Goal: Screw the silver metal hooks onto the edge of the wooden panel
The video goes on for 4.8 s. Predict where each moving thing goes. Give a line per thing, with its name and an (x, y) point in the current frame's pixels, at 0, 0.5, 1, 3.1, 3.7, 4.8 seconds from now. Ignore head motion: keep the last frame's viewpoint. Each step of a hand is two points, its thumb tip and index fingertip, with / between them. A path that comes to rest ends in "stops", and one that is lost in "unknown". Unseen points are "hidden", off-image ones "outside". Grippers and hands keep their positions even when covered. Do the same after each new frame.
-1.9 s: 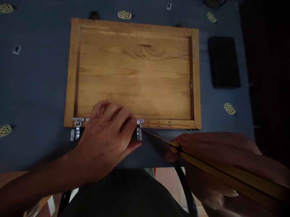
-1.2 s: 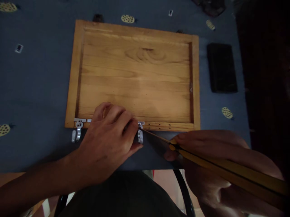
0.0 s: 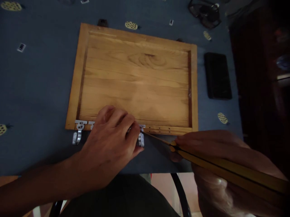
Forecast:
yellow-handled screwdriver: (202, 161) (204, 171) (202, 165) (205, 171) (201, 170) (200, 165)
right hand: (188, 165)/(183, 141) (180, 177)/(175, 154) (179, 173)/(178, 159) (209, 181)/(199, 168) (182, 171)/(183, 167) (181, 167)/(186, 165)

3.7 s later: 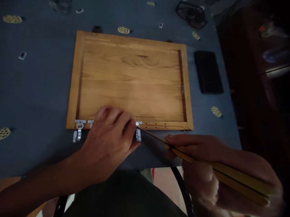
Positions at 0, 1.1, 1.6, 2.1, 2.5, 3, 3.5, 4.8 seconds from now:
yellow-handled screwdriver: (194, 158) (190, 153) (204, 173) (217, 193) (227, 208) (229, 149) (200, 117) (199, 110)
left hand: (136, 134)/(132, 126) (137, 136)/(133, 125) (136, 135)/(132, 125) (137, 138)/(133, 123) (126, 139)/(115, 119) (40, 137)/(47, 122) (50, 119)/(47, 112) (43, 140)/(56, 125)

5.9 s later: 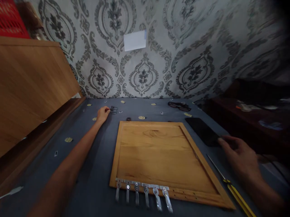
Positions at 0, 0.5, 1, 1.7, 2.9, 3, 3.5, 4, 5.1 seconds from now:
silver metal hook: hidden (110, 114) (110, 118) (185, 212) (184, 210) (183, 209) (181, 207) (180, 207) (177, 200)
right hand: (217, 139)/(222, 140) (217, 141)/(219, 141) (220, 138)/(218, 140) outside outside outside outside outside (181, 215)/outside

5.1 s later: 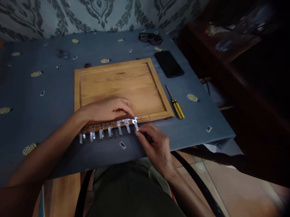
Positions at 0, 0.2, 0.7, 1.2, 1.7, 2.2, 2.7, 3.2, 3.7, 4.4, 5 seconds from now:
left hand: (128, 112)/(134, 120) (126, 112)/(132, 123) (122, 112)/(131, 125) (124, 114)/(130, 125) (115, 111)/(125, 120) (120, 113)/(128, 121) (123, 115)/(130, 122) (125, 118)/(129, 122) (123, 118)/(133, 120) (124, 116)/(133, 120) (122, 115)/(134, 120)

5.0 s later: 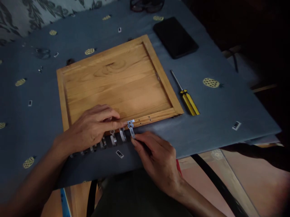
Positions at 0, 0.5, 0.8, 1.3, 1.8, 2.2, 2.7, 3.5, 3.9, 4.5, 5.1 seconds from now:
left hand: (111, 122)/(127, 126) (113, 123)/(128, 126) stops

